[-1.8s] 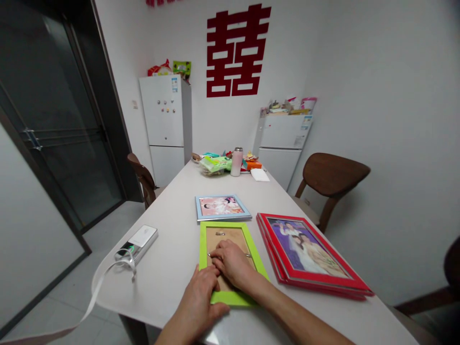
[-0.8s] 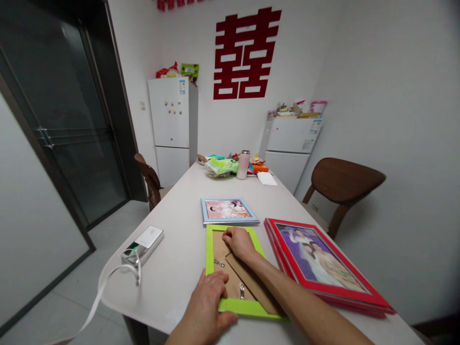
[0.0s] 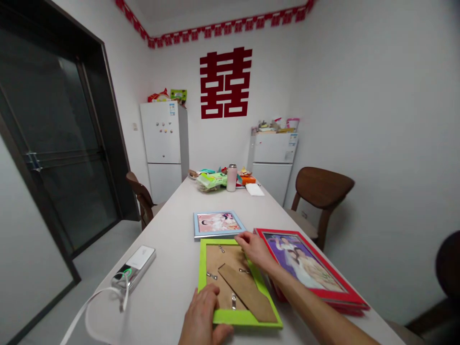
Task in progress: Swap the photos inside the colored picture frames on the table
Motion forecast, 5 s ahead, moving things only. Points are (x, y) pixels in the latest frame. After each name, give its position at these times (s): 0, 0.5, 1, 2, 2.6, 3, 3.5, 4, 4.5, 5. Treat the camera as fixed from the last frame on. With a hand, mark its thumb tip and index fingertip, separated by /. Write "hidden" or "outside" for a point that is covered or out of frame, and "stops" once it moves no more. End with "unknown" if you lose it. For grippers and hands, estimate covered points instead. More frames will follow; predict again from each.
lime green picture frame: (233, 278) (257, 258) (310, 251) (301, 258) stops
light blue picture frame: (218, 223) (218, 223) (218, 223) (225, 220) (226, 268) (227, 290) (235, 286) (197, 271) (211, 287) (233, 284)
brown backing board with stand: hidden hidden hidden hidden hidden hidden hidden (202, 263) (209, 286) (230, 283)
pink portrait photo with paper insert: (218, 222) (218, 222) (218, 222) (223, 218) (223, 267) (225, 290) (231, 285) hidden hidden hidden
left hand: (225, 329)/(221, 293) (263, 292)/(259, 286) (312, 276)/(302, 274) (238, 235)/(231, 227) (201, 299)/(217, 287) (202, 302)/(197, 284) (211, 297)/(206, 279) (183, 259)/(200, 258) (196, 283)/(195, 268) (208, 288)/(203, 268)
right hand: (238, 236)/(238, 241) (266, 263)/(253, 260) (324, 245)/(318, 243) (312, 263)/(303, 248) (259, 271)/(252, 256) (248, 284)/(244, 264) (252, 276)/(242, 264) (203, 296)/(197, 259) (229, 302)/(221, 280) (242, 303)/(232, 277)

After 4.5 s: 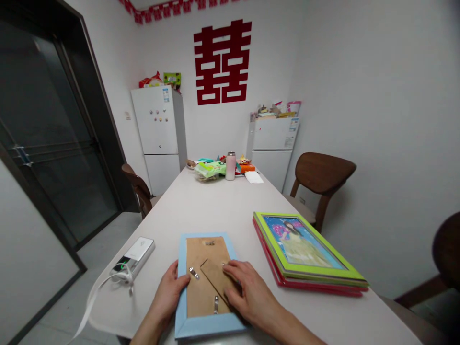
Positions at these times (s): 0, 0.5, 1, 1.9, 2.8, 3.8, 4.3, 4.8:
light blue picture frame: (209, 280) (232, 276) (231, 271) (231, 271) (231, 271) (231, 271) (232, 261) (242, 267)
brown backing board with stand: (208, 275) (231, 271) (229, 256) (227, 253) (215, 248) (173, 270) (180, 267) (160, 265)
pink portrait photo with paper insert: hidden hidden hidden hidden (235, 271) (235, 271) (229, 261) hidden
left hand: (194, 273)/(194, 258) (207, 276)/(202, 257) (213, 273)/(215, 264) (210, 263)/(211, 272) (203, 258)/(203, 261) (153, 273)/(152, 267) (168, 282)/(167, 268) (251, 273)/(226, 238)
right hand: (228, 290)/(220, 268) (242, 289)/(232, 265) (241, 277)/(230, 252) (245, 266)/(238, 245) (245, 265)/(245, 242) (246, 269)/(241, 256) (254, 256)/(252, 234) (251, 252)/(248, 224)

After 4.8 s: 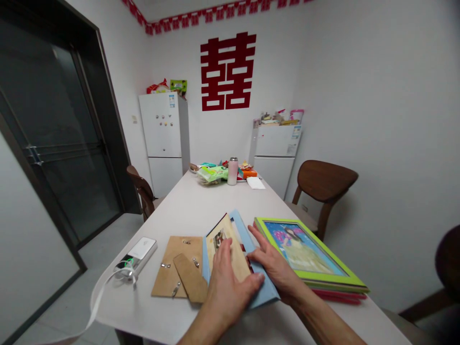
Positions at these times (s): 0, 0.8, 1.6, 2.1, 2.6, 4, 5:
light blue picture frame: (243, 261) (228, 272) stops
brown backing board with stand: (180, 267) (180, 267) (180, 267) (180, 267) (180, 267) (180, 267) (179, 253)
pink portrait photo with paper insert: (227, 251) (196, 268) (212, 246) (213, 255) (247, 280) (227, 272) (232, 269)
left hand: (251, 274)/(228, 240) (182, 270)/(179, 261) (193, 262)/(193, 256) (201, 269)/(203, 262) (233, 291)/(235, 285) (210, 301)/(214, 282) (169, 282)/(170, 259)
right hand: (252, 254)/(250, 227) (254, 275)/(248, 257) (225, 256)/(217, 247) (231, 256)/(222, 253) unknown

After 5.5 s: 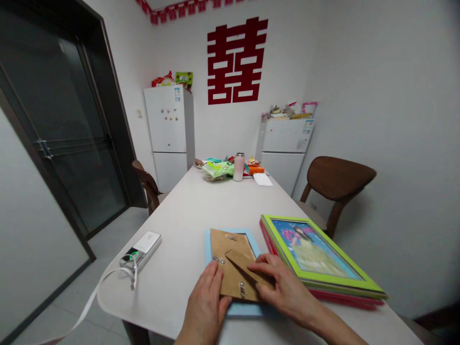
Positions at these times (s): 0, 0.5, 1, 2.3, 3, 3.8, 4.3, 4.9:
left hand: (219, 295)/(221, 272) (220, 291)/(226, 281) (237, 316)/(236, 299) (227, 315)/(230, 299) (229, 318)/(230, 299) (228, 317)/(229, 302) (228, 319)/(229, 299) (225, 311)/(225, 296)
right hand: (259, 283)/(244, 268) (255, 288)/(243, 275) (251, 272)/(244, 266) (252, 271)/(243, 267) (231, 279)/(222, 278) (235, 242)/(232, 243) (228, 236)/(225, 238) (239, 232)/(238, 231)

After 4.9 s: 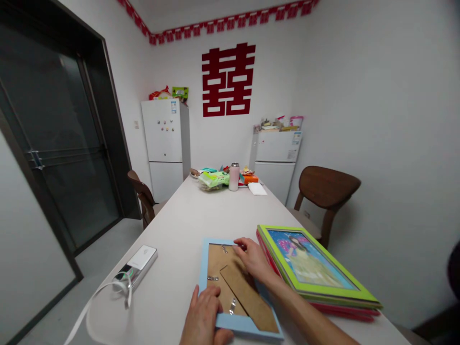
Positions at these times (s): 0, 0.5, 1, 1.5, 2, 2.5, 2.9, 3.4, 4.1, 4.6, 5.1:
lime green picture frame: (310, 262) (310, 262) (310, 262) (324, 294) (239, 244) (227, 220) stops
light blue picture frame: (234, 283) (290, 256) (350, 249) (336, 248) (254, 217) (240, 213) (240, 213) (240, 213) (231, 218) (244, 244) (268, 315)
red picture frames: (327, 310) (327, 310) (327, 310) (332, 302) (248, 249) (237, 245) stops
brown backing board with stand: (234, 281) (252, 234) hidden hidden hidden hidden hidden hidden hidden hidden (259, 308)
pink portrait photo with paper insert: hidden hidden (331, 246) (321, 248) (245, 218) (232, 213) (232, 213) (232, 213) (229, 217) (241, 241) hidden
left hand: (225, 332)/(224, 315) (259, 281)/(244, 268) (301, 268)/(285, 249) (299, 277)/(287, 260) (225, 245)/(226, 228) (208, 232)/(205, 228) (247, 218)/(227, 192) (246, 218)/(235, 205) (214, 230)/(224, 244) (235, 247)/(232, 240) outside/(305, 341)
right hand: (237, 244)/(235, 243) (268, 256)/(254, 249) (331, 242)/(316, 227) (345, 264)/(328, 256) (258, 226)/(257, 223) unknown

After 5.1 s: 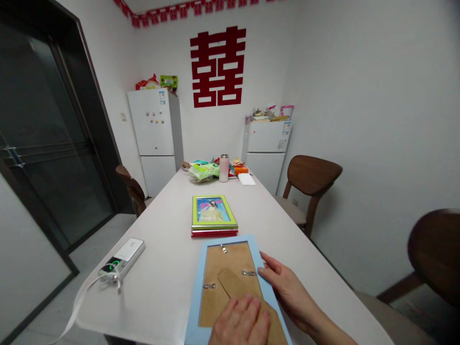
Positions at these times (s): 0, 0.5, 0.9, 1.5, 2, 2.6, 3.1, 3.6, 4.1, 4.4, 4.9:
light blue picture frame: (232, 292) (230, 278) (228, 274) (228, 274) (228, 274) (228, 274) (228, 274) (228, 274) (228, 274) (245, 278) (249, 279)
brown backing board with stand: (232, 287) (229, 277) (228, 276) (228, 276) (228, 276) (228, 276) (228, 276) (238, 276) (220, 273) (185, 276) (183, 284)
pink portrait photo with paper insert: hidden hidden hidden hidden hidden hidden hidden hidden (248, 249) (243, 276) (247, 277)
left hand: (260, 337)/(271, 312) (264, 328)/(265, 306) (217, 294)/(216, 268) (203, 288)/(202, 262) (201, 292)/(202, 263) (203, 292)/(203, 262) (202, 292)/(202, 263) (215, 292)/(214, 262) (206, 262)/(207, 263) (172, 266)/(173, 270) (167, 274)/(161, 260)
right hand: (258, 265)/(251, 248) (253, 270)/(248, 252) (250, 268)/(243, 258) (216, 276)/(213, 277) (224, 283)/(216, 282) (224, 272)/(218, 267) (221, 249)/(217, 245) (242, 284)/(234, 269) (231, 281)/(224, 266) (256, 263)/(254, 251) (268, 262)/(263, 242)

